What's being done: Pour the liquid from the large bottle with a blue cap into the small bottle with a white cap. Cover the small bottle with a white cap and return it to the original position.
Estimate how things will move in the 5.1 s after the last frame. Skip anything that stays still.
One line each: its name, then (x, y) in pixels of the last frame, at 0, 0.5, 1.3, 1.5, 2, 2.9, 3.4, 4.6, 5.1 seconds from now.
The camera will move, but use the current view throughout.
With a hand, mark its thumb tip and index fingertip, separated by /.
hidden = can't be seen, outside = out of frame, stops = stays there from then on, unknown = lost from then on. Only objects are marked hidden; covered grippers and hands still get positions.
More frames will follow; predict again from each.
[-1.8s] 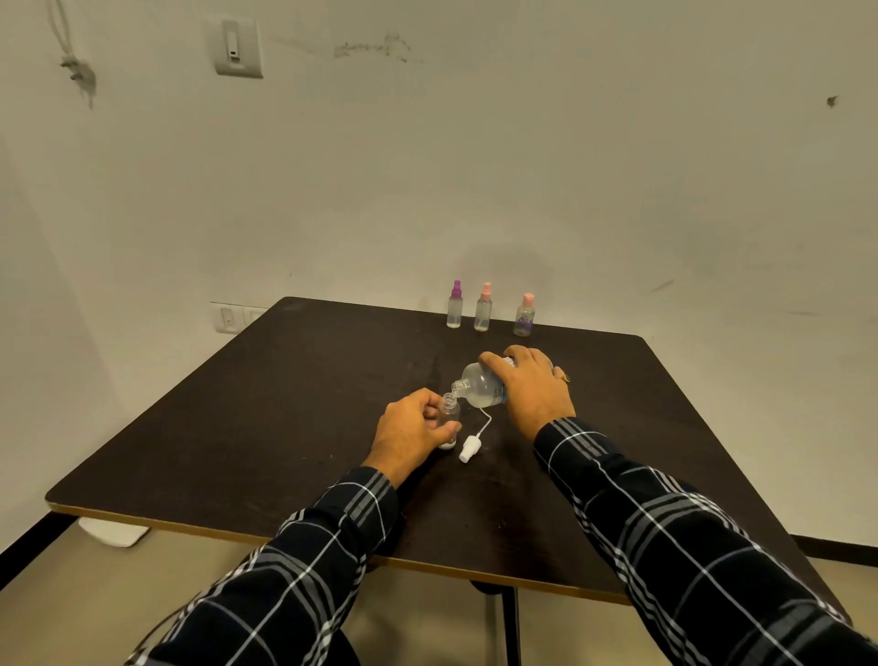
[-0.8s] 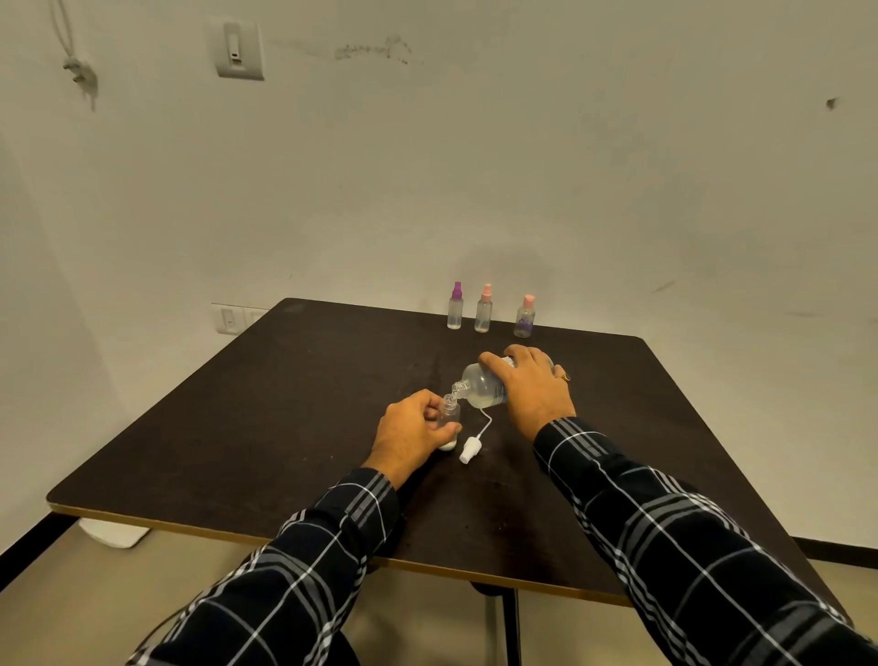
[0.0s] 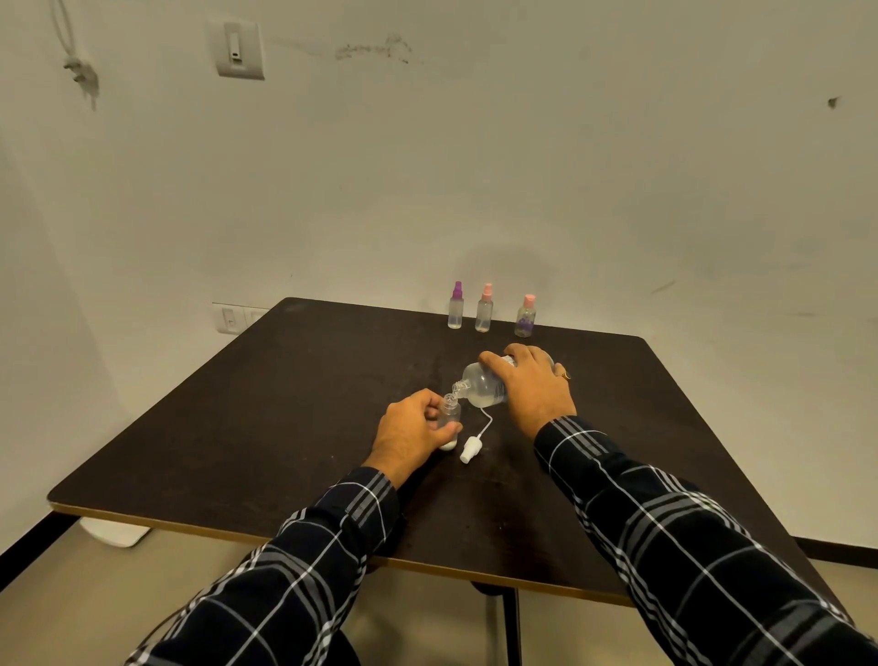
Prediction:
large clear bottle: (505, 379) (505, 379) (504, 378) (504, 378) (503, 379) (514, 381) (528, 391) stops
small clear spray bottle: (449, 419) (448, 419) (449, 419) (449, 420) (449, 419) (448, 419) (447, 419) (417, 413) (417, 414)
white spray cap with tube: (472, 448) (472, 448) (472, 448) (472, 448) (472, 448) (472, 448) (472, 448) (471, 409) (480, 408)
left hand: (460, 429)/(449, 413) (461, 429)/(450, 412) (460, 429)/(449, 412) (460, 429)/(449, 412) (459, 429)/(450, 411) (460, 427)/(449, 411) (460, 428)/(449, 410) (429, 421)/(417, 405) (429, 422)/(417, 404)
right hand: (501, 398)/(485, 354) (502, 395)/(485, 353) (501, 397)/(484, 353) (503, 397)/(485, 353) (501, 397)/(485, 353) (496, 401)/(519, 356) (507, 399)/(552, 375) (477, 422)/(465, 390) (479, 418)/(471, 396)

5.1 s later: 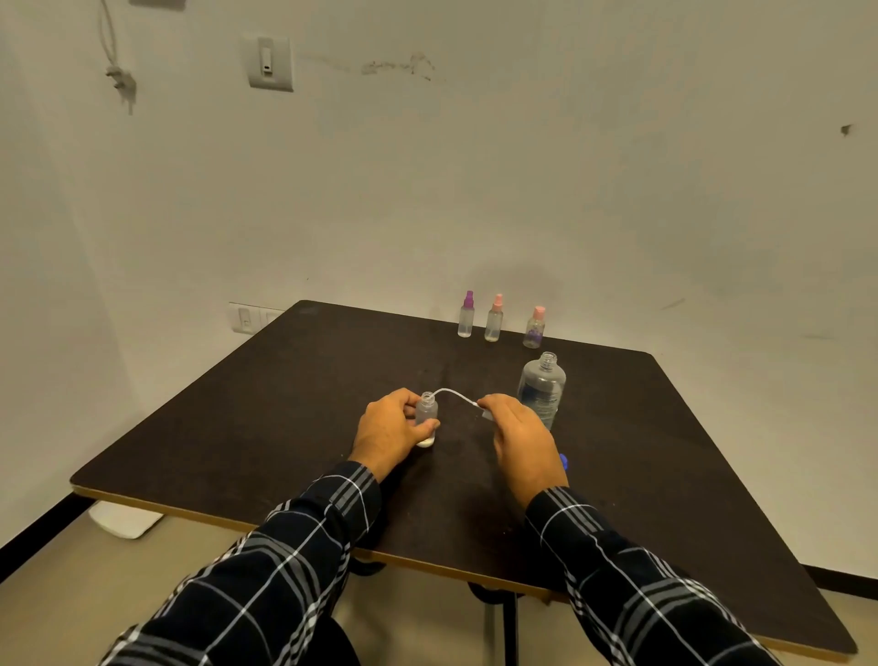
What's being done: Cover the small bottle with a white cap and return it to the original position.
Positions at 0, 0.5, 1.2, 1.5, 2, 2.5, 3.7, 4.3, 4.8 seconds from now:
white spray cap with tube: (488, 413) (446, 391) (424, 387) stops
right hand: (488, 424)/(480, 401) (457, 395)/(440, 377) (430, 394)/(415, 368) (429, 392)/(425, 380) (426, 386)/(429, 385) (431, 396)/(422, 384) (415, 398)/(437, 381) (418, 399)/(438, 379) (411, 400)/(422, 385)

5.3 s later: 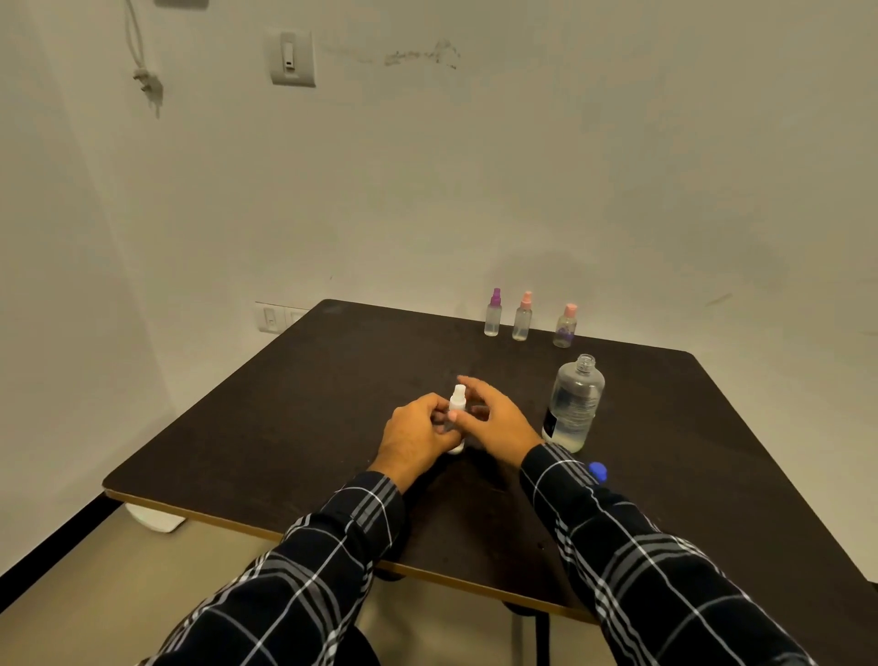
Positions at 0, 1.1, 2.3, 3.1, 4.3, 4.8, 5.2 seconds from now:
large clear bottle: (575, 404) (575, 404) (582, 385) (616, 374) stops
small clear spray bottle: (456, 427) (456, 426) (501, 381) (545, 337) (552, 327) stops
white spray cap with tube: (458, 397) (458, 396) (505, 354) (548, 315) (556, 309) (552, 302) (552, 302)
left hand: (461, 432)/(455, 412) (465, 432)/(455, 414) (511, 383)/(502, 366) (551, 337)/(540, 331) (544, 325)/(554, 296) (546, 327)/(551, 291) (567, 318)/(572, 295)
right hand: (450, 414)/(452, 387) (454, 405)/(451, 396) (557, 401)/(588, 387) (594, 399)/(618, 378) stops

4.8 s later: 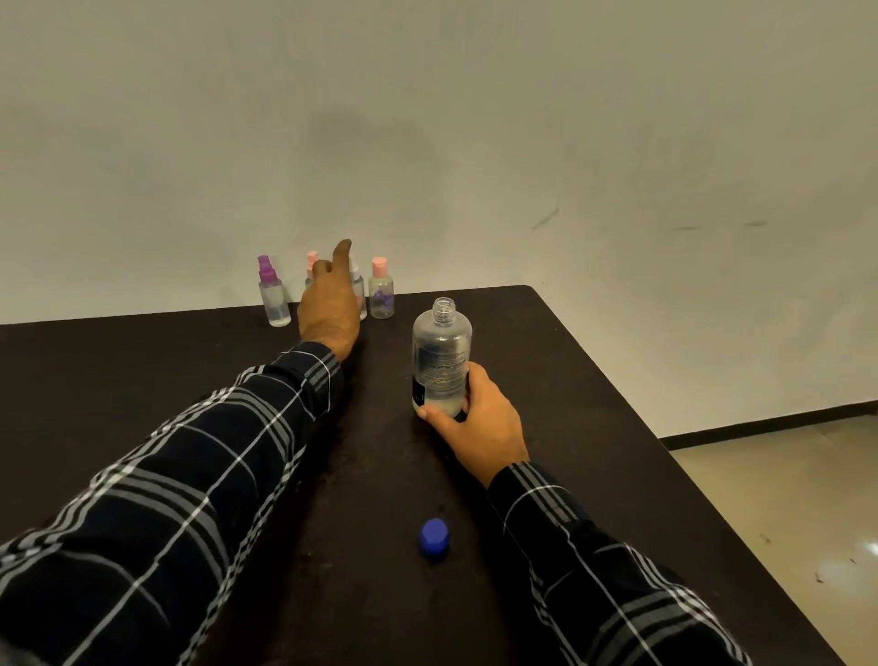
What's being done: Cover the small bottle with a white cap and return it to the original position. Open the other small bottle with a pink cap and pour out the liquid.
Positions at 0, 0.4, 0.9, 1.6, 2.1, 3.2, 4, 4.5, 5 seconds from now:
large clear bottle: (442, 361) (441, 362) (442, 362) (412, 392) (445, 429) (441, 436) (349, 484) (335, 509) (335, 509)
small bottle with purple label: (381, 298) (381, 298) (390, 300) (263, 400) (217, 502) (239, 505) (234, 514) (227, 550) (224, 550)
pink screw cap: (380, 266) (380, 266) (388, 269) (249, 357) (193, 462) (219, 462) (213, 470) (195, 504) (194, 501)
left hand: (352, 299)/(344, 246) (375, 282)/(376, 246) (390, 269)/(384, 256) (253, 362)/(252, 346) (193, 478)/(200, 445) (230, 502)/(216, 458) (224, 510)/(209, 469) (197, 527)/(214, 527) (193, 534)/(218, 485)
right hand: (420, 408)/(447, 368) (421, 408)/(447, 369) (421, 411)/(447, 370) (392, 451)/(418, 400) (420, 497)/(452, 436) (417, 508)/(444, 450) (335, 579)/(371, 458) (265, 610)/(399, 513) (292, 592)/(396, 504)

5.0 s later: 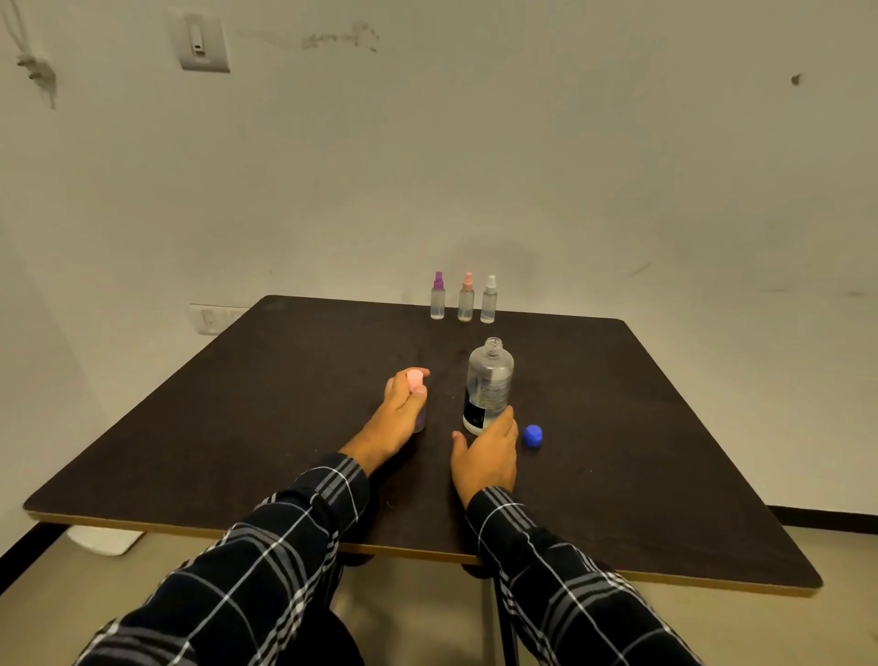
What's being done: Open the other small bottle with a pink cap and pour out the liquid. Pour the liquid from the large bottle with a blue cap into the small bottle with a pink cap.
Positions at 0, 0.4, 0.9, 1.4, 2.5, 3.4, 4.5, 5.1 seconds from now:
large clear bottle: (487, 387) (487, 387) (487, 387) (487, 387) (487, 387) (488, 384) (467, 386) (472, 380)
pink screw cap: (414, 378) (414, 380) (414, 381) (414, 380) (414, 379) (435, 437) stops
left hand: (419, 386)/(428, 371) (422, 388)/(427, 382) (419, 417)/(419, 390) stops
right hand: (457, 431)/(515, 405) (457, 427)/(499, 404) (407, 384)/(419, 385) (404, 386)/(426, 372) (406, 382)/(418, 369) (459, 406)/(482, 400) (469, 412)/(467, 358) (469, 405)/(461, 353)

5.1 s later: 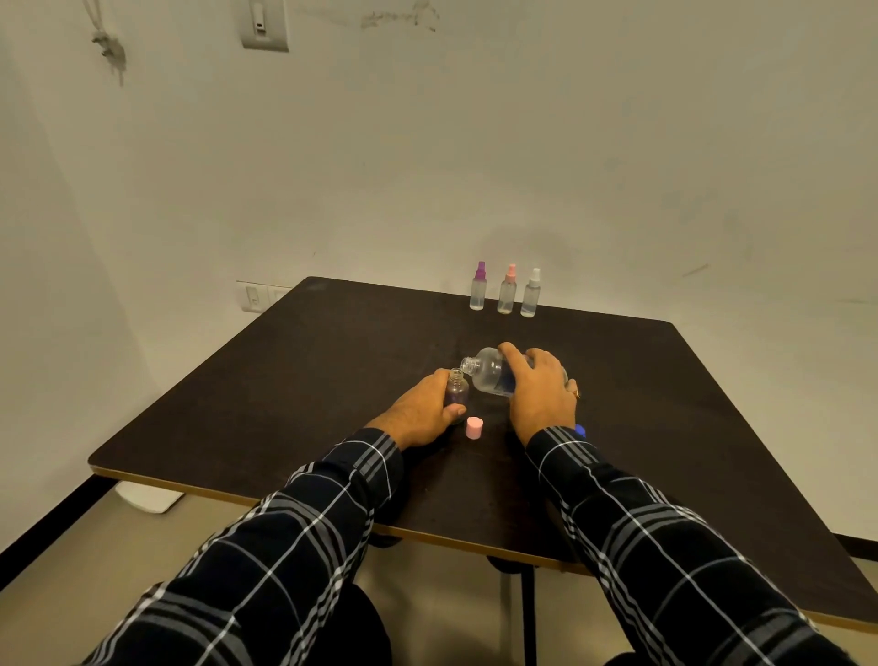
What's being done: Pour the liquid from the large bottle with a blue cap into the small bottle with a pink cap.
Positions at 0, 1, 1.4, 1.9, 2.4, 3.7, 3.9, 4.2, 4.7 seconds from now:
large clear bottle: (514, 373) (518, 362) (517, 360) stops
right hand: (511, 398)/(506, 345) (511, 387)/(502, 331) (510, 386)/(502, 329) (513, 385)/(501, 329) stops

